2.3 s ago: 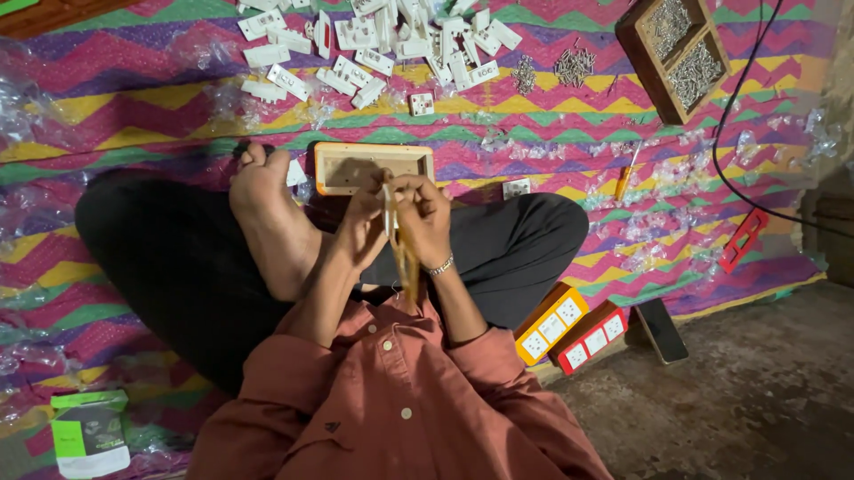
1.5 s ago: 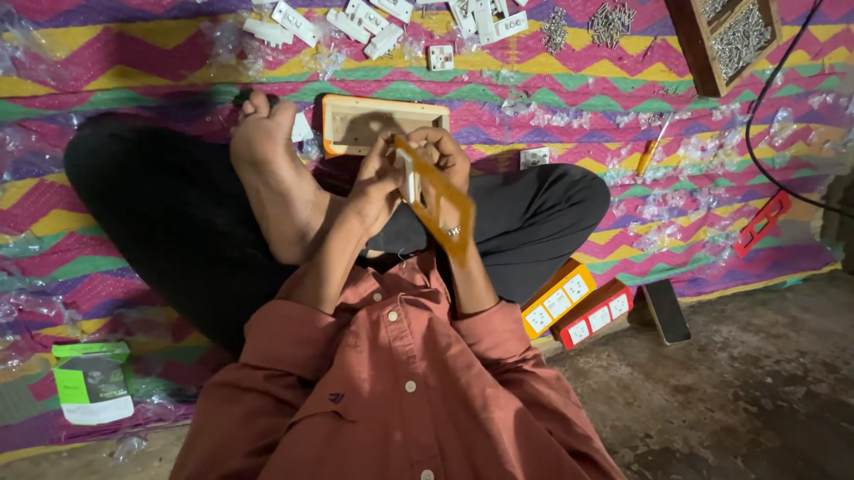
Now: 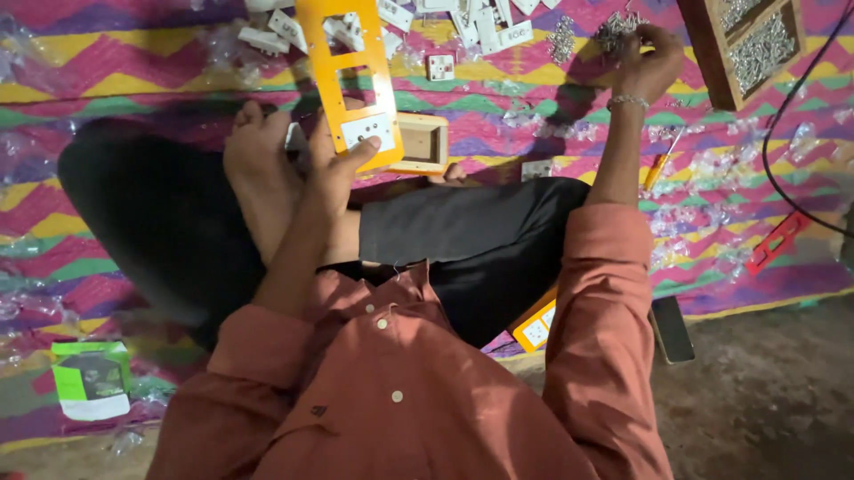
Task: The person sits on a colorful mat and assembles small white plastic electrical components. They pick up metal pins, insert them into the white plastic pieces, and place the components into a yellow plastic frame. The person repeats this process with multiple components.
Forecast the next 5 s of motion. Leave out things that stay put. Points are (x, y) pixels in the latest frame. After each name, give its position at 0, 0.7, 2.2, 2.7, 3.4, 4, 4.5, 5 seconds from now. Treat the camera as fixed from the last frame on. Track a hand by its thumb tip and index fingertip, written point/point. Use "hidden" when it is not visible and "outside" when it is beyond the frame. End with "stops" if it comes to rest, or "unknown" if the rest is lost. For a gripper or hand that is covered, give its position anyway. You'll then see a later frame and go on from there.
yellow plastic faceplate frame: (348, 77) (370, 89) (354, 92) (351, 76) (369, 100) (374, 108) (376, 101) (360, 83)
white socket module: (367, 133) (377, 142) (368, 151) (367, 142) (372, 151) (376, 153) (377, 157) (369, 145)
left hand: (377, 141)/(359, 107) (386, 148)/(371, 115) (364, 157)/(355, 100) (358, 144)/(356, 101) (368, 155)/(367, 101) (375, 155)/(374, 98) (373, 169)/(372, 105) (368, 145)/(371, 101)
right hand: (632, 22)/(633, 11) (410, 144)/(404, 139) (556, 28)/(567, 32) (546, 33)/(550, 20) (388, 160)/(385, 145) (388, 163)/(389, 151) (387, 158)/(388, 146) (385, 143)/(378, 133)

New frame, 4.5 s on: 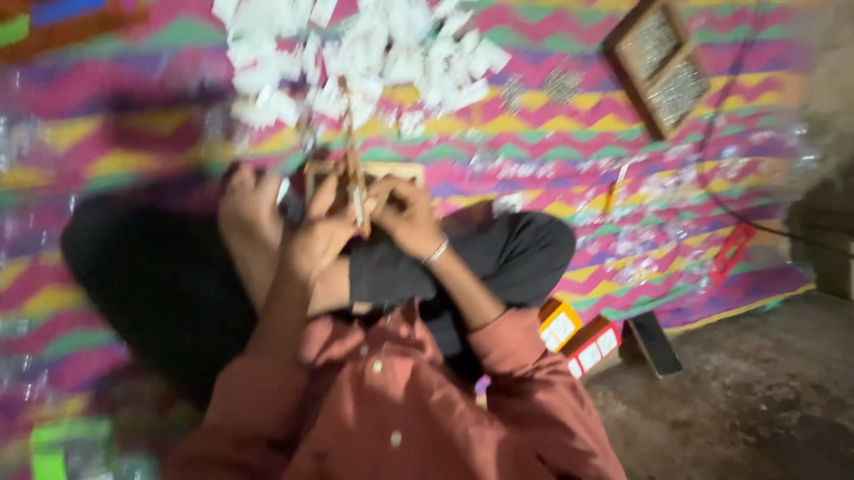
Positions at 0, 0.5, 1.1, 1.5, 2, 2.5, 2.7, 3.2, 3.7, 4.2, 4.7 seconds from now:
yellow plastic faceplate frame: (354, 157) (338, 143) (344, 157) (347, 153) (350, 150) (346, 152) (350, 153) (362, 155) (359, 154) (354, 156) (350, 159)
left hand: (356, 218)/(350, 162) (349, 197)/(349, 159) (347, 198)/(345, 155) (353, 203)/(350, 161) (351, 199)/(347, 159) (347, 198)/(346, 165) (354, 203)/(349, 163) (357, 201)/(358, 164) (353, 201)/(355, 164) stops
right hand: (368, 207)/(368, 196) (365, 194)/(358, 186) (367, 187)/(358, 181) (369, 179)/(366, 185) (367, 177)/(360, 182) (364, 182)/(356, 187) (370, 177)/(364, 181) (377, 181)/(371, 185) (376, 183)/(372, 192) (374, 186)/(365, 184) (364, 189)/(363, 190)

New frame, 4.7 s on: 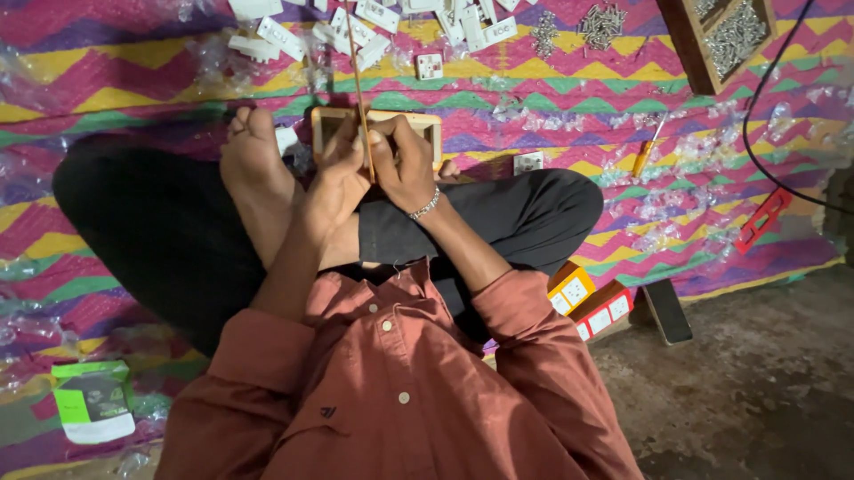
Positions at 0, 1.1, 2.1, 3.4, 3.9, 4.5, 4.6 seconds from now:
yellow plastic faceplate frame: (360, 101) (395, 154) (404, 110) (422, 119) (381, 88) (348, 108) (350, 108)
white socket module: (366, 149) hidden (369, 156) (387, 148) (354, 140) (342, 135) (344, 136)
white switch module: hidden (410, 156) (385, 127) (411, 134) (367, 110) (337, 103) (340, 103)
small metal screw: hidden hidden hidden (459, 120) (486, 105) hidden hidden
left hand: (357, 148)/(366, 106) (392, 179)/(401, 111) (391, 163)/(368, 101) (406, 168)/(411, 125) (387, 150)/(327, 93) (379, 144)/(309, 91) (381, 141)/(314, 90)
right hand: (375, 136)/(375, 137) (417, 160)/(407, 137) (585, 13)/outside (466, 114)/(460, 109) (486, 103)/(484, 102) (421, 172)/(416, 163) (418, 170)/(413, 164)

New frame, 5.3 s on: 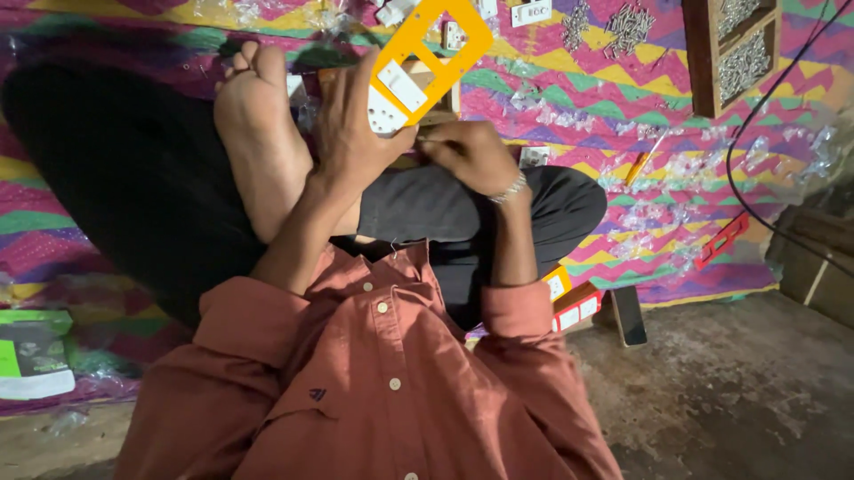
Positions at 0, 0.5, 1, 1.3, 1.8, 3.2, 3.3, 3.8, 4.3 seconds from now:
yellow plastic faceplate frame: (427, 60) (441, 90) (425, 101) (413, 104) (414, 102) (430, 93) (429, 94) (420, 139) (394, 134)
white socket module: (384, 113) (393, 130) (396, 142) (384, 138) (383, 134) (391, 128) (390, 128) (368, 161) (353, 155)
white switch module: (402, 87) (414, 113) (411, 126) (399, 124) (403, 122) (410, 118) (410, 116) (392, 128) (375, 140)
left hand: (410, 118)/(373, 45) (421, 139)/(399, 84) (424, 155)/(403, 106) (409, 148)/(392, 105) (411, 148)/(391, 103) (416, 138)/(397, 94) (417, 135)/(398, 89) (374, 130)/(391, 110) (365, 118)/(372, 106)
right hand: (433, 156)/(430, 147) (449, 124)/(449, 108) (428, 124)/(429, 109) (409, 128)/(411, 112) (416, 121)/(419, 105) (434, 112)/(438, 101) (436, 110)/(440, 101) (393, 140)/(391, 127) (655, 144)/(680, 140)

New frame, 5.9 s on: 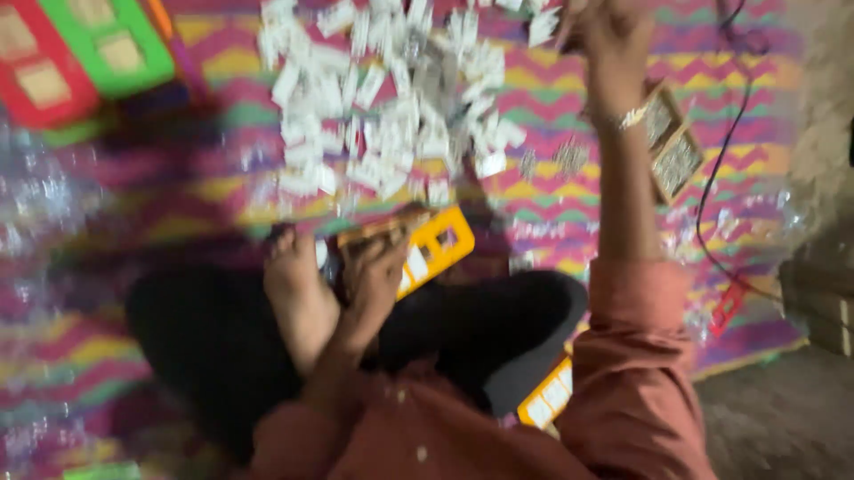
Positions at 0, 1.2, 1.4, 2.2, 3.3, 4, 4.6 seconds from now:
yellow plastic faceplate frame: (427, 253) (412, 261) (412, 253) (425, 235) (422, 234) (418, 230) (414, 235)
white switch module: (416, 264) (412, 270) (411, 271) (411, 257) (409, 257) (405, 256) (401, 254)
left hand: (407, 254)/(407, 240) (395, 255)/(399, 237) (415, 262)/(400, 233) (421, 276)/(400, 248) stops

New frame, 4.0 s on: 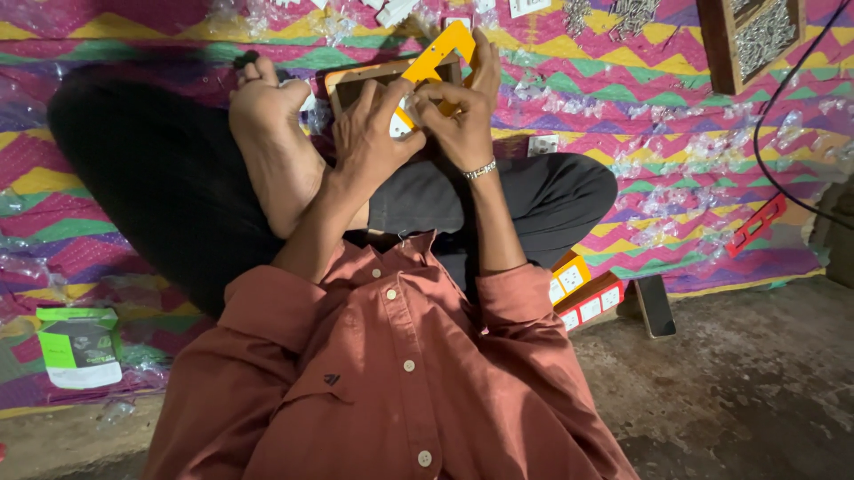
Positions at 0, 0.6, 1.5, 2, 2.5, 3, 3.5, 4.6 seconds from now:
yellow plastic faceplate frame: (430, 73) (424, 80) (418, 85) (415, 88) (417, 100) (341, 77) (348, 60) (378, 41)
white socket module: (399, 125) (399, 129) (391, 118) (395, 118) (384, 135) (346, 132) (352, 120) (374, 86)
white switch module: (410, 107) (405, 104) (399, 100) (408, 105) (402, 111) (346, 97) (351, 75) (376, 44)
left hand: (419, 128)/(408, 83) (422, 127)/(415, 85) (413, 125)/(402, 83) (420, 129)/(404, 83) (386, 88)/(385, 76) (341, 82)/(351, 85) (334, 74)/(358, 76) (353, 88)/(372, 61)
right hand: (420, 104)/(421, 93) (409, 114)/(416, 99) (407, 109)/(410, 95) (412, 104)/(425, 70) (509, 75)/(522, 40) (659, 26)/(657, 18) (605, 13)/(604, 5) (537, 32)/(541, 27)

